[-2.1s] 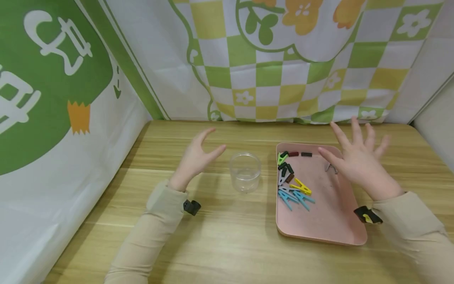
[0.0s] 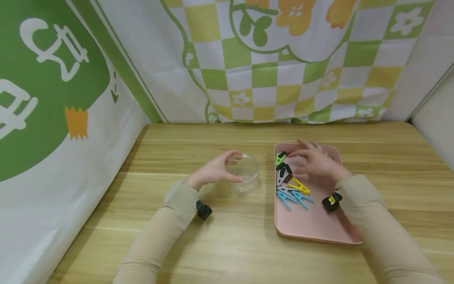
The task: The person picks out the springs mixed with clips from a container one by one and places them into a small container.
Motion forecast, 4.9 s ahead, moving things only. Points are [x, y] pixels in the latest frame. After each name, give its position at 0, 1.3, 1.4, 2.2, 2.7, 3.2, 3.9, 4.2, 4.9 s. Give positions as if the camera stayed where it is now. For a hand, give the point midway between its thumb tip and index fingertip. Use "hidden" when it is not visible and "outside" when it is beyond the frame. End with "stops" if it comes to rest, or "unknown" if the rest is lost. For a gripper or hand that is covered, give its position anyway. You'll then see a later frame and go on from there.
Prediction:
dark green spring: [288, 169] [288, 169] [288, 169] [288, 168] [289, 168] [289, 168] [290, 162] [289, 159] [290, 150]
right hand: [284, 165] [283, 168] [283, 168] [283, 168] [283, 167] [282, 167] [283, 162] [284, 159] [284, 151]

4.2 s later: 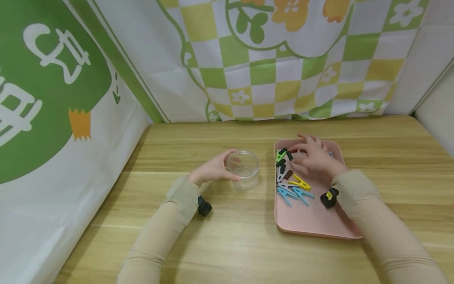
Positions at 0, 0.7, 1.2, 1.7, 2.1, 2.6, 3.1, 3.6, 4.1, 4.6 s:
dark green spring: [289, 155] [290, 147] [287, 143] [280, 141] [269, 141] [253, 148] [248, 155] [247, 160] [238, 172] hidden
right hand: [284, 155] [284, 148] [281, 145] [274, 142] [263, 143] [247, 150] [242, 156] [240, 157] [242, 155] [245, 154]

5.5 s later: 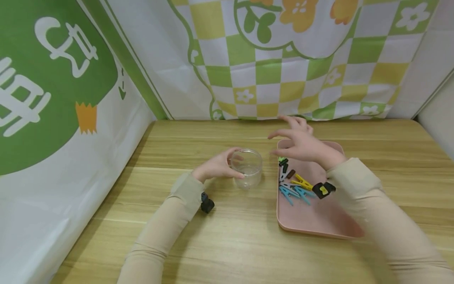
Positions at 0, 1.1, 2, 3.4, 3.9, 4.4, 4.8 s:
right hand: [263, 146] [281, 159] [285, 171] stops

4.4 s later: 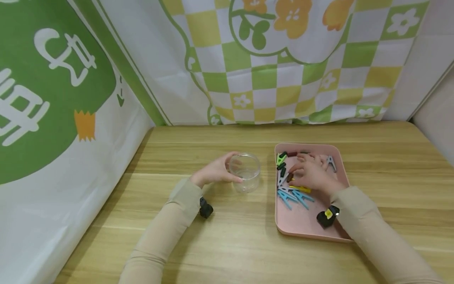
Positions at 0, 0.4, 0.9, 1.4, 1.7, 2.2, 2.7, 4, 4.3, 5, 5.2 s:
brown spring: [289, 177] [291, 176] [291, 175] [288, 173] [288, 171] [285, 165] [283, 157] [259, 148] [254, 149] [249, 155] [248, 155]
right hand: [282, 178] [283, 177] [282, 175] [280, 174] [280, 172] [278, 165] [275, 156] [253, 148] [247, 150] [242, 155] [241, 155]

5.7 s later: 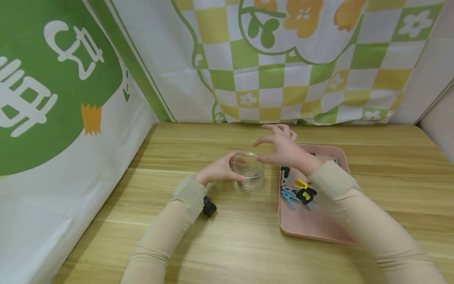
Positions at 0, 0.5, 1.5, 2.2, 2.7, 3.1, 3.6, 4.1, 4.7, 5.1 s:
brown spring: [256, 170] [259, 185] stops
right hand: [249, 153] [258, 149] [278, 141] [298, 145] [299, 151] [301, 153] [303, 155] stops

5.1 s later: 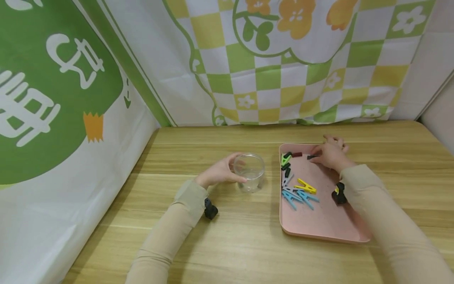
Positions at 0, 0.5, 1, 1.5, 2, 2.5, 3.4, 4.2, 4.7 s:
thin black spring: [312, 156] [313, 157] [312, 156] [311, 156] [310, 153] [310, 150] [300, 144] [273, 149] [259, 154]
right hand: [303, 157] [303, 157] [302, 157] [301, 158] [301, 156] [301, 153] [293, 147] [266, 151] [252, 157]

